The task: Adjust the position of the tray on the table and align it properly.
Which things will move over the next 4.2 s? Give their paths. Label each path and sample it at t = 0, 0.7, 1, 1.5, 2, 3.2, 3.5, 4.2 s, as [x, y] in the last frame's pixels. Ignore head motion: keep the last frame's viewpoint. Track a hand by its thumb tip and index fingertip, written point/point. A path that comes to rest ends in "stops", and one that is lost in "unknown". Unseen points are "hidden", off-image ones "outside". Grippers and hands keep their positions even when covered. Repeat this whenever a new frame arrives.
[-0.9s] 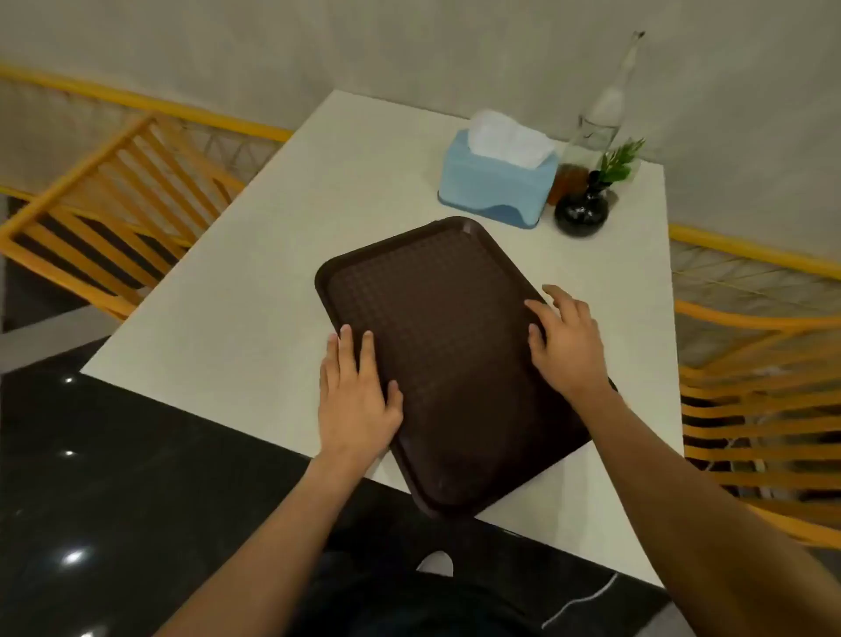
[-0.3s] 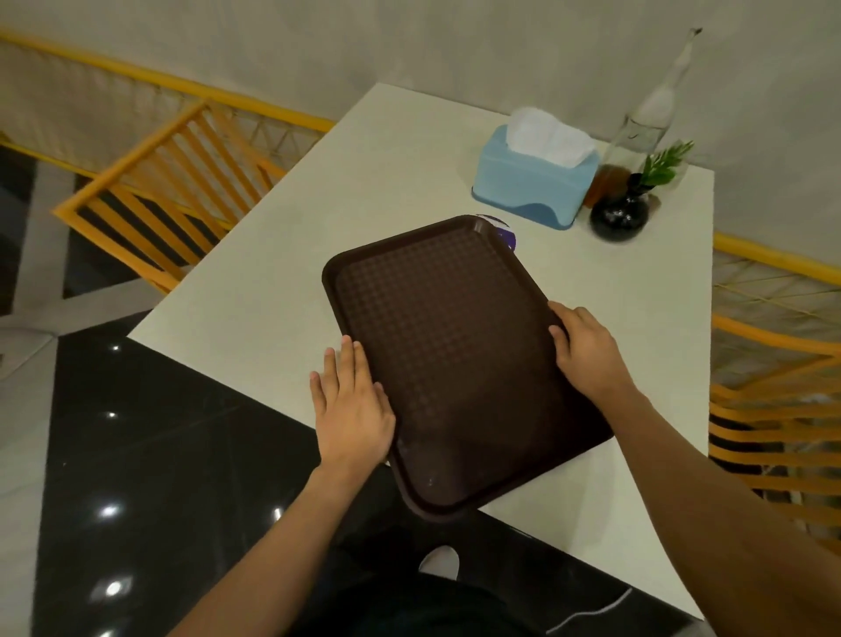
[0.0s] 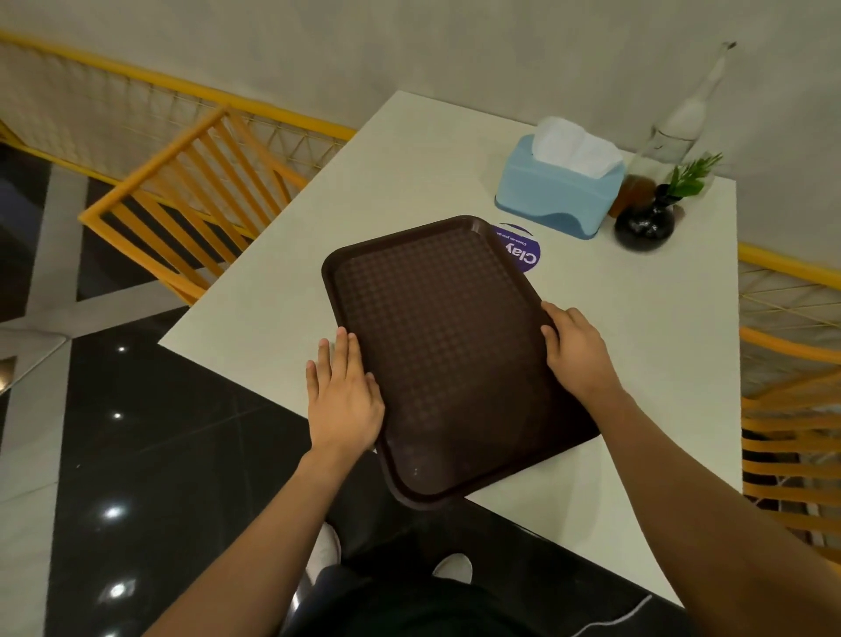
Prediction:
dark brown tray: [449, 352] [384, 312] [375, 306] [371, 305] [364, 278] [358, 263] stops
left hand: [368, 369]/[348, 335] [293, 304]/[285, 282] [274, 295]/[273, 271] [284, 323]/[276, 291] [270, 272]/[277, 245] [273, 252]/[282, 225] stops
right hand: [547, 327]/[548, 305] [468, 316]/[480, 300] [452, 326]/[466, 303] [434, 334]/[466, 303] [413, 317]/[451, 294] [403, 306]/[440, 287] stops

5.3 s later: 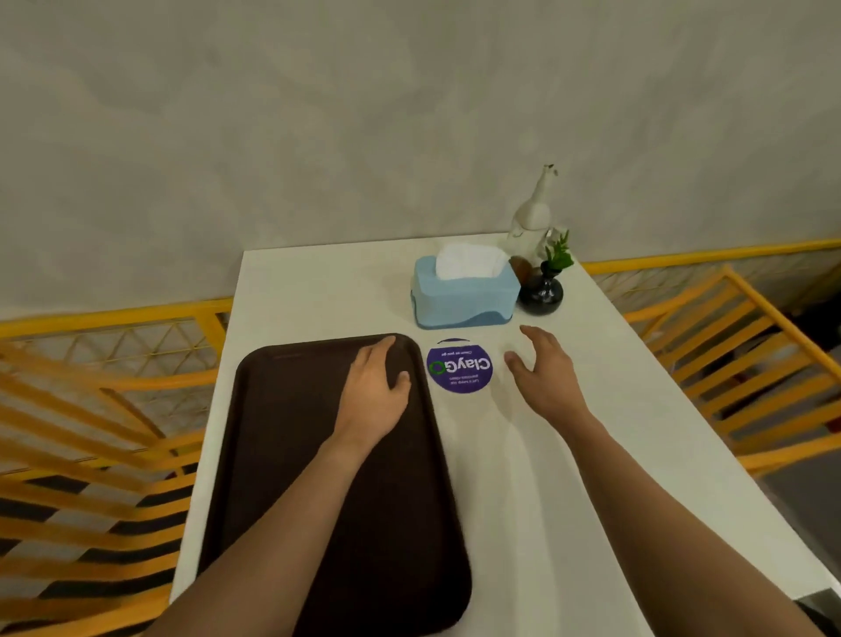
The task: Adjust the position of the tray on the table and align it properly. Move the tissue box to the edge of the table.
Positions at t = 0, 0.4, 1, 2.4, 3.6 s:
light blue tissue box: [465, 289] [465, 289] [466, 288] [295, 263] [288, 253]
left hand: [404, 372]/[390, 336] [456, 317]/[416, 286] [450, 309]/[427, 294] [267, 291]/[242, 262] [265, 285]/[242, 266]
right hand: [507, 354]/[523, 329] [506, 307]/[527, 280] [498, 309]/[505, 283] [323, 284]/[340, 254] [316, 274]/[328, 254]

